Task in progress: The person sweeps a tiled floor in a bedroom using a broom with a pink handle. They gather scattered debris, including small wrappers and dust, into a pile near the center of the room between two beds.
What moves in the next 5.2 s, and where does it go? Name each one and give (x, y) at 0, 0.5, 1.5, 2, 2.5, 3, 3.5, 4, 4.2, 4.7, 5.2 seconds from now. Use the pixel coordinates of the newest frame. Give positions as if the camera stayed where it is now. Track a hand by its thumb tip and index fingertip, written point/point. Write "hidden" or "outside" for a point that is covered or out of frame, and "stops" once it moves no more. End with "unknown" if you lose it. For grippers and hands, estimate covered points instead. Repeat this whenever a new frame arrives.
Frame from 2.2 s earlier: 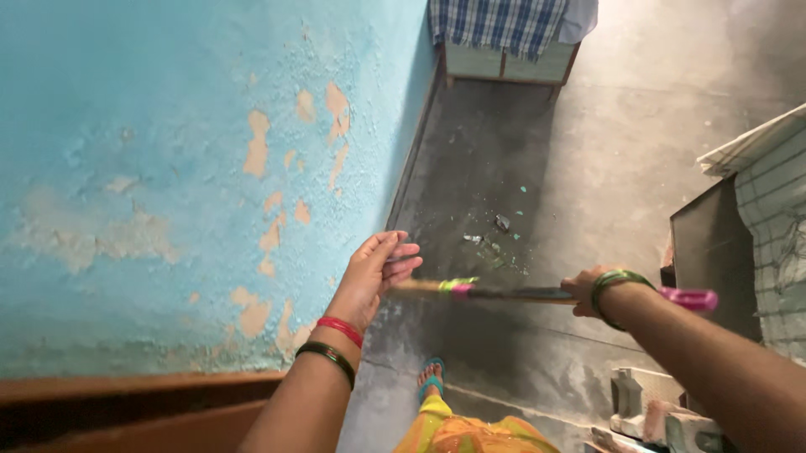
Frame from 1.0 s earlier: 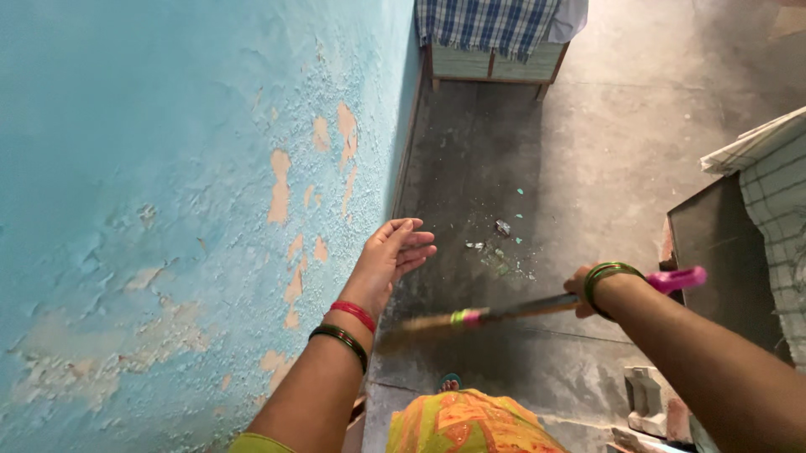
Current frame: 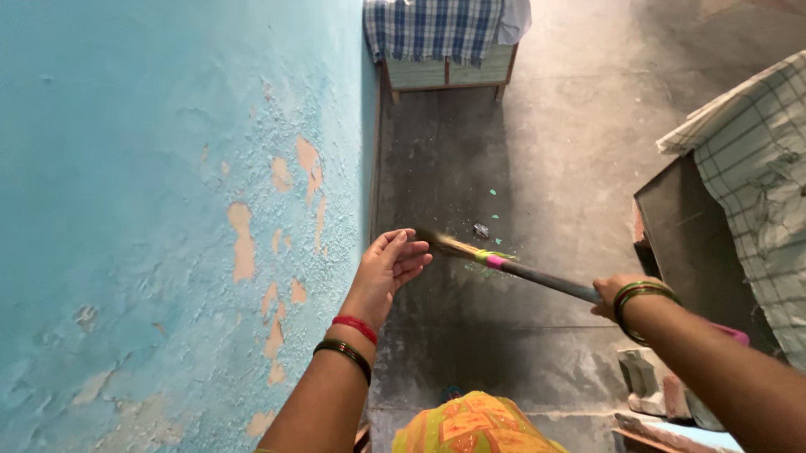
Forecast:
broom with pink handle: (548, 281) (578, 342) (648, 352) (689, 396) (684, 405) (690, 397) (624, 396) (591, 364) (570, 382) (605, 351) (601, 360)
green and yellow wrapper: (476, 265) (476, 265) (605, 207) (598, 208) stops
crumbs and dust: (500, 271) (500, 271) (558, 240) (552, 244) stops
left hand: (399, 234)/(412, 235) (443, 233)/(453, 237) (515, 286)/(520, 287) (531, 304)/(537, 303) (561, 322)/(565, 319) (592, 321)/(592, 321) (561, 261)/(565, 264) (535, 224)/(543, 230) (526, 222)/(534, 227) (538, 228)/(545, 233) (526, 230)/(533, 235)
right hand: (594, 311)/(603, 299) (629, 372)/(635, 356) (684, 398)/(702, 387) (755, 443)/(763, 423) outside/(774, 435) outside/(752, 442) (686, 446)/(682, 421) (655, 418)/(661, 399) (634, 424)/(642, 403) (661, 411)/(668, 398) (636, 408)/(651, 396)

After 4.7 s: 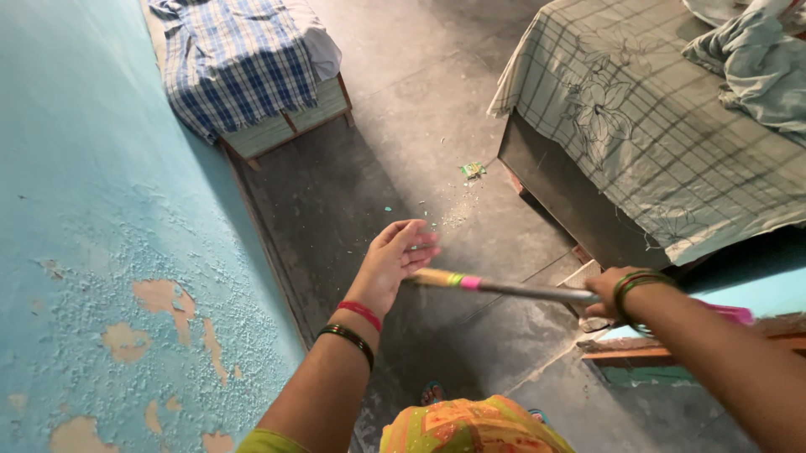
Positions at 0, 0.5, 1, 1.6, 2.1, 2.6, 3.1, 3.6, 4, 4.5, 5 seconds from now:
broom with pink handle: (529, 291) (533, 299) (495, 339) (473, 311) (512, 279) (479, 337) (472, 285) (483, 272) (453, 278) (398, 238) (400, 259)
small silver and dark wrapper: hidden hidden (437, 214) (421, 208) (441, 172) stops
left hand: (412, 226)/(422, 225) (403, 232)/(414, 232) (404, 228)/(416, 227) (398, 230)/(408, 232) (385, 228)/(397, 227) (378, 226)/(391, 224) (363, 225)/(374, 223) (336, 231)/(350, 229) (310, 229)/(326, 227) (249, 262)/(263, 256) (251, 248)/(267, 243)
right hand: (589, 317)/(591, 301) (575, 323)/(582, 305) (545, 347)/(550, 327) (523, 325)/(527, 306) (551, 303)/(559, 285) (530, 345)/(526, 321) (519, 302)/(521, 280) (520, 289)/(526, 271) (509, 257)/(495, 244) (437, 217)/(429, 210) (439, 252)/(437, 244)

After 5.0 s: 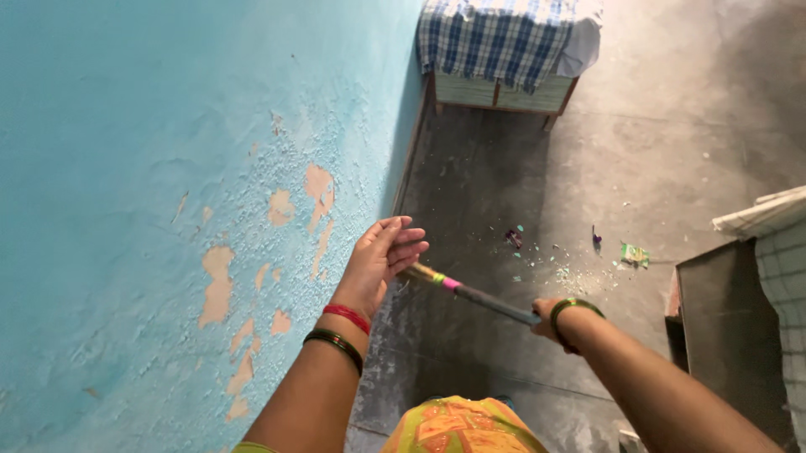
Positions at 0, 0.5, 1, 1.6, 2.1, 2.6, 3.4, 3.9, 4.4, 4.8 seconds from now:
broom with pink handle: (495, 303) (534, 321) (540, 355) (518, 373) (541, 370) (601, 390) (611, 439) (658, 442) outside outside
dark purple wrapper: (514, 237) (514, 237) (514, 237) (514, 237) (514, 237) (548, 260) (546, 242) stops
left hand: (394, 222)/(407, 224) (423, 231)/(437, 236) (431, 236)/(443, 241) (430, 243)/(441, 249) (465, 258)/(476, 264) (503, 283)/(513, 289) (547, 293)/(553, 300) (584, 299)/(589, 308) (629, 318)/(632, 326) (640, 319)/(641, 327)
right hand: (537, 329)/(540, 318) (564, 372)/(574, 352) (568, 408)/(580, 389) (551, 422)/(564, 405) (583, 429)/(593, 409) outside/(643, 444) outside outside outside outside

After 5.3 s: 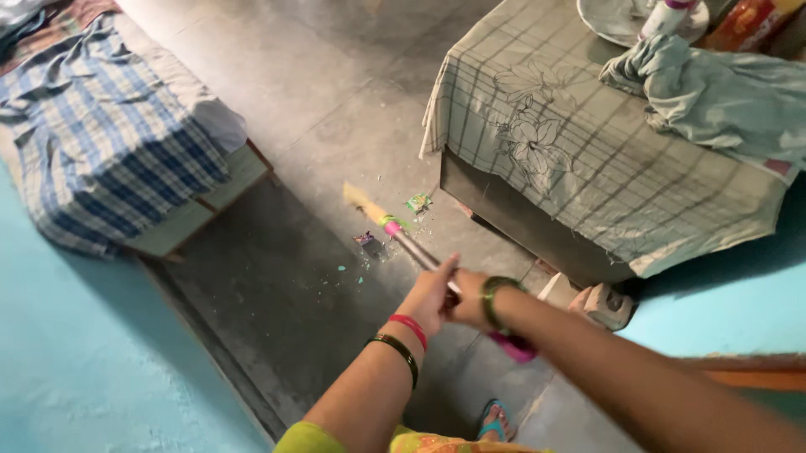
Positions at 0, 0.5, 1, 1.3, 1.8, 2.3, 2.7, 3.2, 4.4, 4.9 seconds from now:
broom with pink handle: (424, 258) (339, 263) (313, 320) (273, 279) (302, 306) (298, 275) (311, 285) (362, 299) (391, 277) (463, 281)
left hand: (458, 254)/(461, 273) (324, 302)/(319, 299) (276, 324)/(268, 309) (246, 294)/(236, 285) (269, 313)/(259, 301) (269, 289)/(257, 281) (288, 298)/(280, 291) (333, 315)/(324, 305) (370, 303)/(362, 302) (439, 290)/(435, 294)
right hand: (446, 312)/(453, 291) (388, 281)/(389, 277) (453, 273)/(455, 275) (442, 282)/(445, 283) (433, 277)/(435, 283) (490, 233)/(489, 239) (490, 253)/(487, 257) (519, 204)/(514, 210) (562, 178)/(550, 185) (590, 174)/(575, 182)

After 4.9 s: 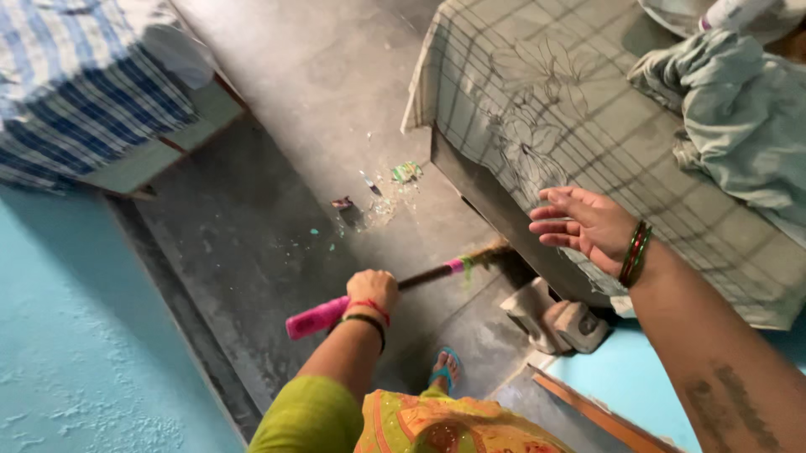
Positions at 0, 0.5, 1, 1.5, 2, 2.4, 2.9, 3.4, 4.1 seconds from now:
broom with pink handle: (416, 279) (391, 248) (316, 254) (360, 237) (328, 229) (326, 181) (291, 234) (270, 233) (259, 235)
left hand: (387, 286)/(384, 289) (371, 268)/(359, 265) (293, 286)/(278, 282) (331, 252)/(329, 253) (298, 243)/(287, 234) (294, 196)/(295, 198) (262, 246)/(253, 236) (236, 247)/(225, 235) (228, 252)/(218, 241)
right hand: (558, 196)/(544, 198) (555, 203)/(541, 205) (518, 201)/(507, 203) (523, 207)/(512, 211) (497, 196)/(489, 200) (481, 203)/(475, 206) (435, 194)/(433, 200) (430, 187)/(429, 193) (415, 198)/(413, 203)

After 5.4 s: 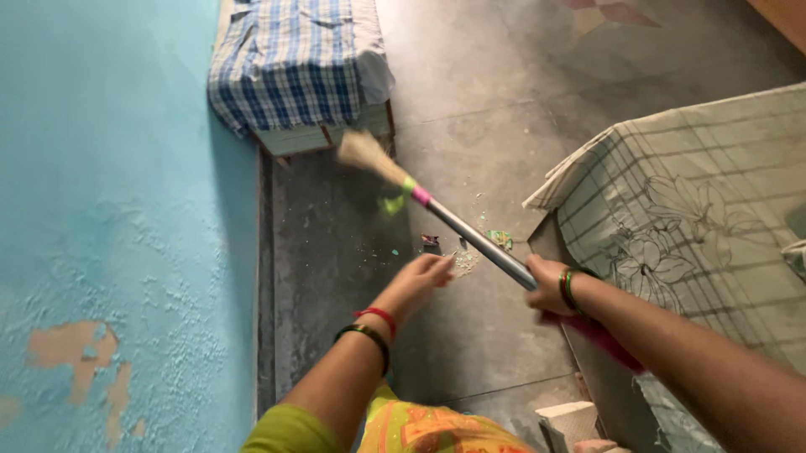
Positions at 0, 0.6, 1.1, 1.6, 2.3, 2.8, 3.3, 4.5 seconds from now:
broom with pink handle: (480, 242) (522, 329) (543, 299) (542, 289) (486, 301) (440, 332) (402, 310) (396, 280)
left hand: (449, 258)/(452, 266) (373, 285)/(367, 283) (386, 284)/(379, 282) (396, 267)/(394, 265) (337, 258)/(341, 257) (300, 241)/(308, 243) (286, 232)/(295, 234) (260, 220)/(271, 224)
right hand: (528, 299)/(531, 273) (591, 336)/(576, 312) (609, 320)/(604, 303) (585, 321)/(590, 305) (520, 335)/(532, 320) (472, 361)/(486, 342) (456, 325)/(454, 303) (431, 299)/(442, 284)

